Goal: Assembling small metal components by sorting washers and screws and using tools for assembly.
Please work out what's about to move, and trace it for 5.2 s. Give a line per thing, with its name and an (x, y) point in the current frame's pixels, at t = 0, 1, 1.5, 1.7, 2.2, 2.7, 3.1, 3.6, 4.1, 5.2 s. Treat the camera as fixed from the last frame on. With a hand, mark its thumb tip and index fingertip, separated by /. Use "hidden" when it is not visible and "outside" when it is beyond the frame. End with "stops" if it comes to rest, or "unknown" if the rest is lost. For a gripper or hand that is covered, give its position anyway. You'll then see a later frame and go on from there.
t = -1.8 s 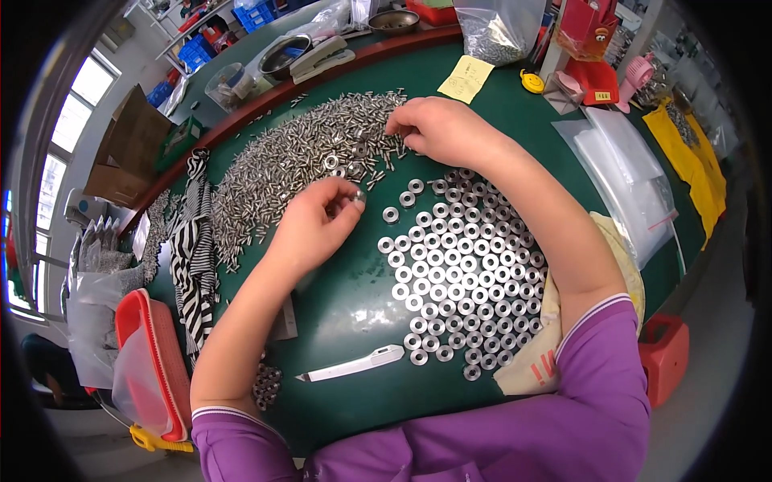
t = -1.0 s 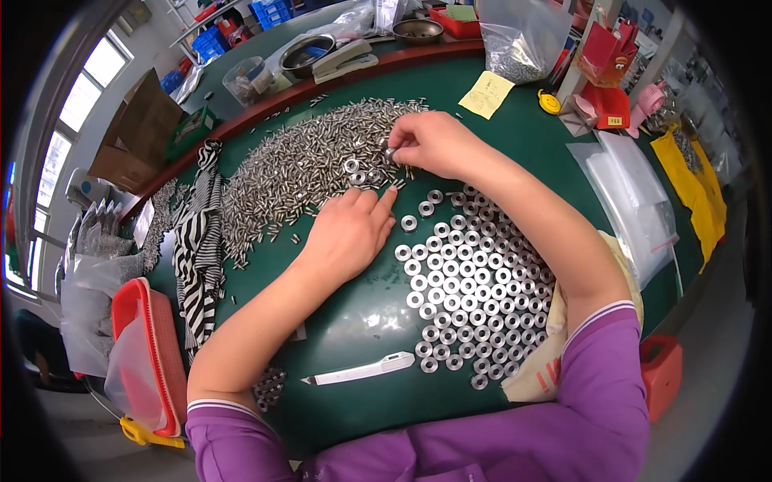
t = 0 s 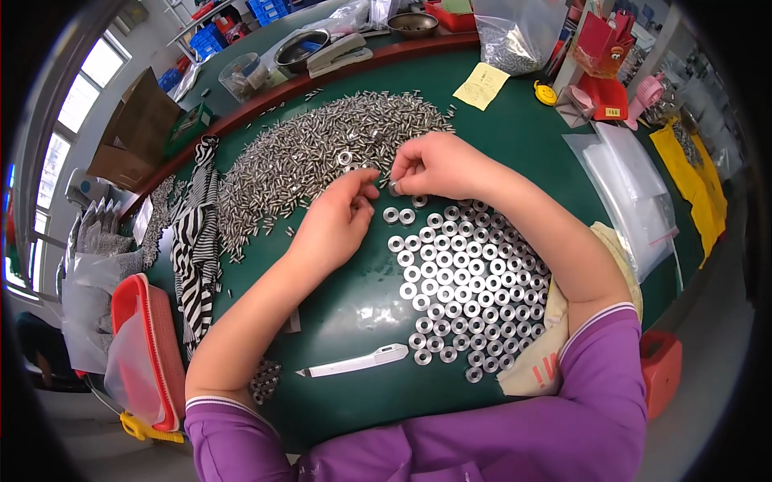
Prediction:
silver metal washer: (396, 188) (433, 188) (433, 188) (433, 188) hidden hidden hidden hidden hidden hidden
silver metal washer: hidden (376, 136) (420, 171) (418, 182) (418, 182) hidden hidden hidden hidden hidden
silver metal washer: hidden hidden hidden hidden hidden hidden (346, 203) (237, 297) (226, 302) (247, 309)
silver metal washer: hidden hidden hidden (353, 170) (353, 170) (353, 170) (352, 169) (358, 164) (418, 189) (418, 192)
silver metal washer: (345, 158) (345, 158) (345, 158) (345, 158) (345, 158) (345, 158) (345, 158) (345, 158) (345, 158) (392, 108)
left hand: (365, 210)/(374, 172) (371, 178)/(360, 166) (367, 180)/(363, 180) (376, 209)/(374, 207) (374, 218)/(386, 186) (395, 207)/(420, 193) (342, 220)/(347, 200) (244, 310)/(215, 266) (235, 310)/(199, 268) (251, 317)/(238, 284)
right hand: (399, 191)/(401, 182) (381, 138)/(383, 128) (430, 174)/(424, 169) (429, 164)/(418, 162) (423, 175)/(406, 173) (429, 153)/(419, 146) (368, 166)/(354, 162) (376, 168)/(364, 151) (436, 174)/(416, 177) (403, 95)/(384, 103)

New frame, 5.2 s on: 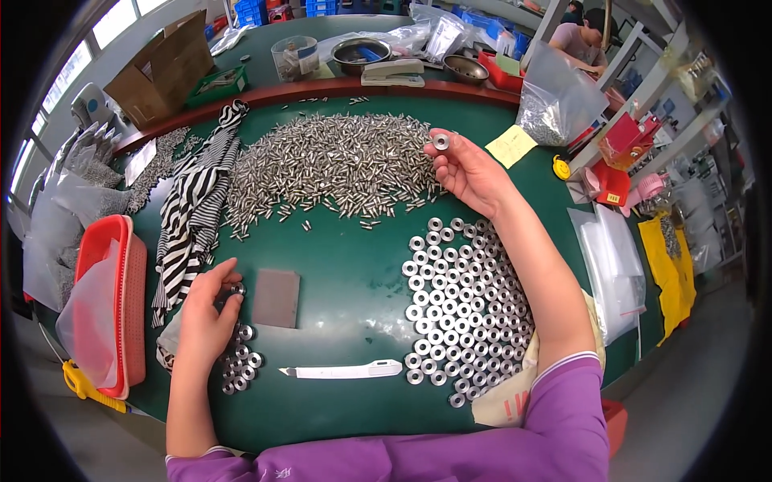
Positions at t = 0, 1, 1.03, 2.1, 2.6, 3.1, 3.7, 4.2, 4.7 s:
white utility knife: (343, 371) (343, 371) (343, 371) (343, 371) (343, 371) (343, 371) (336, 362) (366, 327) hidden
silver metal washer: hidden hidden hidden hidden hidden hidden hidden (212, 366) (220, 290)
left hand: (235, 300)/(232, 262) (227, 292)/(224, 261) (225, 290)/(221, 258) (203, 254)/(201, 232) (196, 245)/(195, 224) (199, 248)/(194, 224) (210, 348)/(196, 332) (222, 365)/(198, 341) (221, 298)/(215, 266)
right hand: (453, 133)/(429, 134) (429, 218)/(423, 209) (420, 223)/(414, 213) (418, 219)/(427, 205) (422, 186)/(420, 173) (453, 141)/(478, 93) (344, 356)/(339, 334) (374, 324)/(375, 304) (291, 299)/(285, 261)

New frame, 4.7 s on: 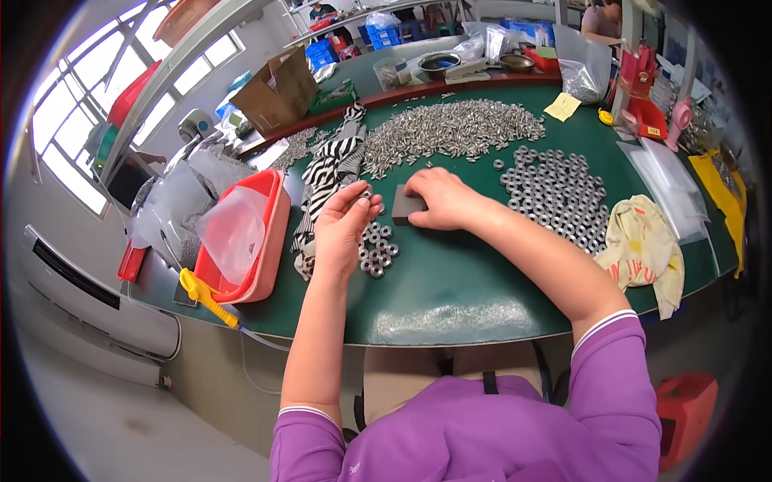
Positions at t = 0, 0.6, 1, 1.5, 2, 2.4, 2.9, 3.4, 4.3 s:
gray sanding block: (407, 204) (388, 177) (380, 178) (396, 160) (385, 176) (384, 182) (413, 152) (376, 192) (381, 183)
silver metal washer: (365, 196) (374, 194) (379, 193) (386, 192) (386, 191) (386, 190) (386, 189) hidden hidden
left hand: (367, 200)/(362, 181) (384, 197)/(346, 163) (379, 198)/(345, 166) (385, 195)/(351, 163) (379, 196)/(350, 168) (377, 195)/(348, 168) (382, 195)/(356, 167) (372, 191)/(356, 171) (380, 195)/(361, 170)
right hand: (417, 218)/(412, 192) (399, 207)/(391, 167) (394, 205)/(388, 164) (409, 189)/(407, 155) (395, 212)/(386, 172) (399, 211)/(391, 173) (415, 179)/(413, 147) (391, 215)/(384, 177) (399, 206)/(393, 169)

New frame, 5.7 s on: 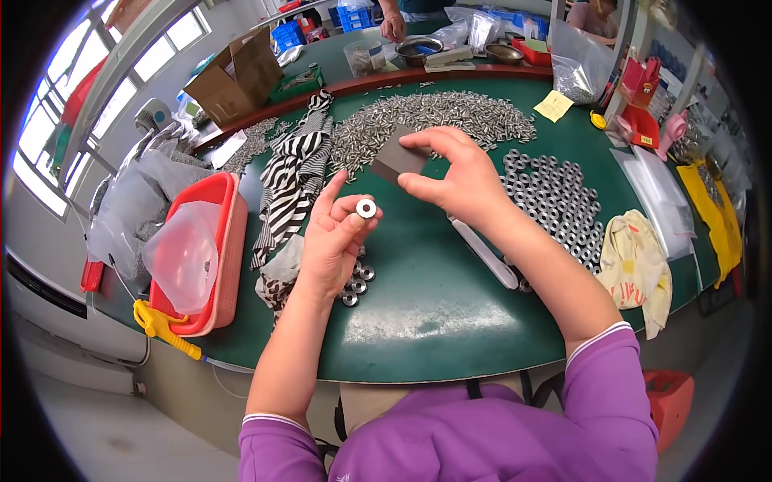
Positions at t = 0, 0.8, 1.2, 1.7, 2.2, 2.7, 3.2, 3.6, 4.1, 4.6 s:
gray sanding block: (399, 155) (397, 150) (375, 184) (377, 173) (397, 130) (367, 201) (397, 159) (377, 184) (404, 155) (398, 159)
silver metal washer: (365, 208) (325, 185) (332, 181) (340, 177) (349, 172) (359, 183) (368, 194) stops
left hand: (357, 213)/(339, 175) (319, 197)/(314, 176) (272, 218)/(271, 209) (270, 210)/(267, 195) (347, 183)/(348, 158) (369, 200)/(346, 169) (366, 204)/(360, 176) (362, 201)/(365, 181) (362, 205)/(363, 185) (360, 205)/(361, 185)
right hand: (402, 185)/(400, 144) (404, 179)/(406, 142) (385, 207)/(381, 170) (388, 193)/(387, 157) (408, 144)/(405, 114) (388, 226)/(379, 176) (408, 186)/(408, 142) (393, 217)/(387, 170) (404, 189)/(406, 147) (406, 191)/(407, 146)

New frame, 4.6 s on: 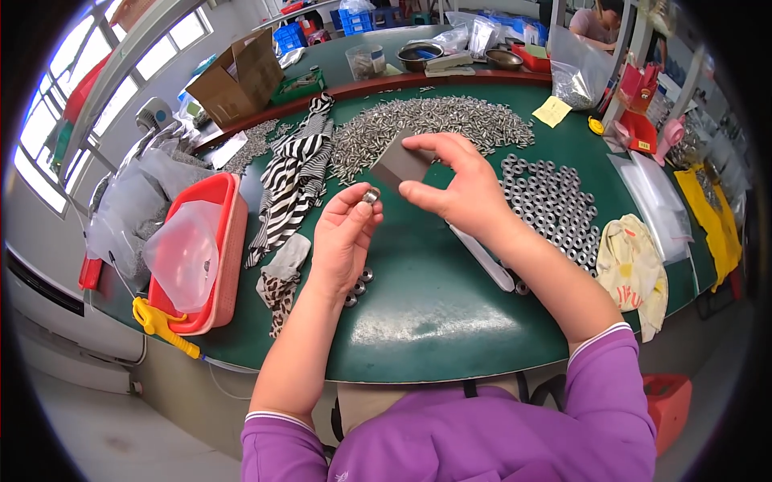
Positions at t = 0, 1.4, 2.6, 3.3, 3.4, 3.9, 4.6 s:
gray sanding block: (402, 161) (406, 159) (389, 182) (410, 164) (407, 160) (389, 176) (403, 166)
right hand: (409, 193)/(411, 149) (413, 185)/(416, 144) (397, 218)/(396, 170) (410, 192)/(414, 153) (415, 185)/(419, 147) (395, 218)/(394, 168) (407, 202)/(410, 159)

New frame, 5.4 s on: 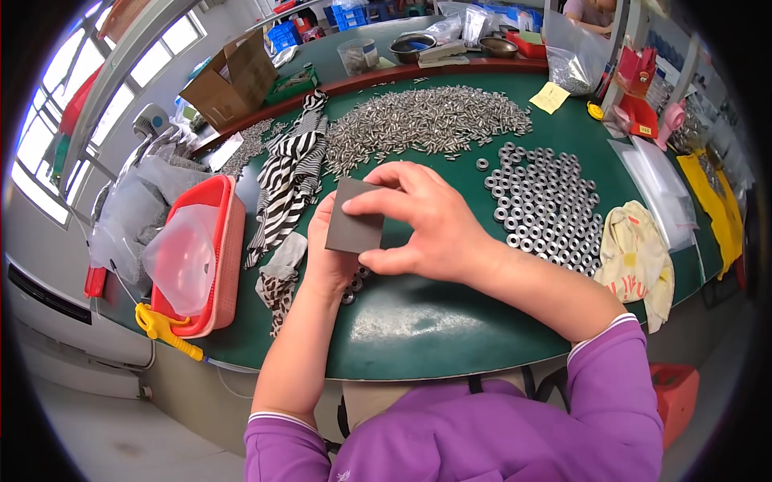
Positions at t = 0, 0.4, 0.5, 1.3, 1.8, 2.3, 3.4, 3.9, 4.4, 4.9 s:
gray sanding block: (355, 217) (354, 214) (360, 195) (366, 185) (389, 153) (355, 212) (354, 203) (375, 175) (367, 181) (380, 169)
right hand: (375, 243)/(362, 194) (375, 241)/(362, 190) (378, 224)/(371, 175) (379, 227)/(369, 177) (398, 187)/(394, 139) (372, 243)/(359, 190) (376, 227)/(367, 175) (387, 208)/(383, 157) (385, 210)/(382, 160) (391, 204)/(387, 154)

